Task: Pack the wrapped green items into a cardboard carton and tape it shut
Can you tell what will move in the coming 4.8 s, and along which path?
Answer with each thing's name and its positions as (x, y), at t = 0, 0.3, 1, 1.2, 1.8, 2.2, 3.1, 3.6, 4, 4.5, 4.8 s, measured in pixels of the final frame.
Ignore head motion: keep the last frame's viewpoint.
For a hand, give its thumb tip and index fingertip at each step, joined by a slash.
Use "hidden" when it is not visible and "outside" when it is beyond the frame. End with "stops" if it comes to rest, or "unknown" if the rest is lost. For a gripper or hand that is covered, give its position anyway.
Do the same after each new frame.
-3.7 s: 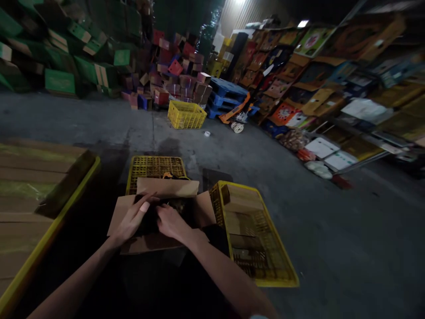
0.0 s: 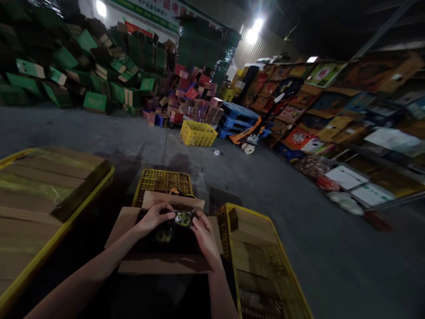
left hand: (177, 213)/(173, 213) (175, 210)/(172, 212) (176, 216)/(181, 206) (175, 212)/(178, 204) (175, 206)/(174, 214) (175, 207)/(173, 215) (176, 208)/(179, 213) (177, 208)/(175, 220) (177, 208)/(180, 207) (180, 228)/(184, 210) (179, 219)/(182, 212)
right hand: (194, 218)/(194, 212) (195, 217)/(196, 215) (199, 215)/(201, 206) (197, 218)/(196, 210) (197, 220)/(197, 218) (193, 218)/(191, 211) (194, 217)/(193, 213) (197, 216)/(195, 213) (191, 218)/(191, 210) stops

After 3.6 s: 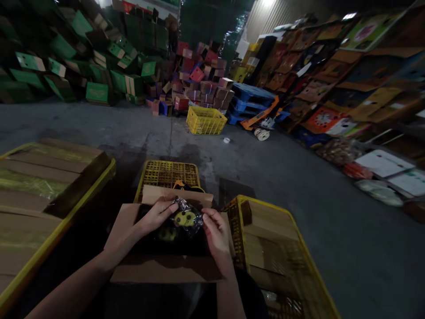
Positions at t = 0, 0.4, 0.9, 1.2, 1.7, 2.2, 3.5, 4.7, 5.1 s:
plastic-wrapped green spotted item: (187, 218) (187, 214) (187, 216) (187, 213) (167, 217) hidden hidden hidden hidden
left hand: (179, 205)/(179, 219) (180, 206)/(184, 203) (184, 228)/(188, 207) (182, 218)/(186, 209) (164, 221)/(172, 210) (184, 231)/(195, 223) (176, 209)/(183, 205) (176, 208)/(181, 198) (173, 206)/(176, 199)
right hand: (204, 214)/(202, 210) (196, 217)/(197, 206) (200, 215)/(199, 206) (199, 217)/(197, 204) (192, 222)/(185, 222) (197, 232)/(192, 234) (197, 207)/(193, 211) (204, 207)/(200, 196) (205, 209)/(203, 193)

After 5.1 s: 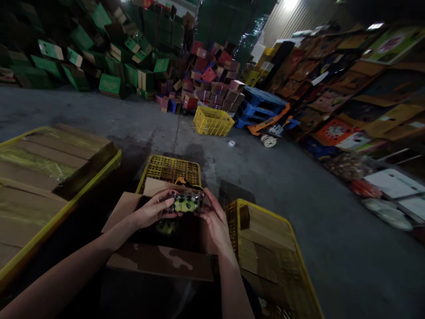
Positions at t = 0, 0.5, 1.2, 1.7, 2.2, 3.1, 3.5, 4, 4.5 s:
plastic-wrapped green spotted item: (186, 204) (187, 206) (186, 208) (178, 207) (184, 207) (182, 212) (193, 217) hidden hidden
left hand: (174, 200)/(178, 194) (171, 198)/(176, 201) (176, 209)/(177, 206) (173, 198)/(171, 203) (175, 201)/(182, 194) (177, 201)/(183, 198) (176, 204)/(185, 202) (175, 200)/(184, 200) (174, 197)/(185, 200)
right hand: (205, 206)/(204, 191) (198, 211)/(198, 197) (191, 217)/(187, 203) (187, 214)/(184, 210) (197, 211)/(195, 213) (188, 219)/(192, 197) (205, 204)/(202, 205) (194, 228)/(187, 231) (175, 233)/(167, 222)

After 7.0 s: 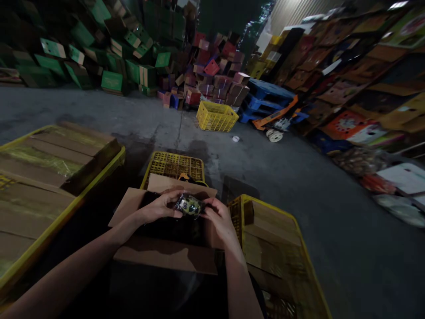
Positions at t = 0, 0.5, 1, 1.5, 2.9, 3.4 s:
plastic-wrapped green spotted item: (189, 206) (190, 208) (191, 210) (187, 218) (200, 219) hidden
left hand: (182, 215)/(190, 193) (182, 216)/(188, 189) (182, 210)/(188, 200) (184, 213)/(184, 210) (181, 203)/(188, 200) (177, 223)/(183, 213)
right hand: (204, 207)/(203, 203) (202, 205)/(197, 201) (195, 209)/(191, 204) (193, 210)/(189, 203) (198, 220)/(191, 208) (195, 223)/(194, 224)

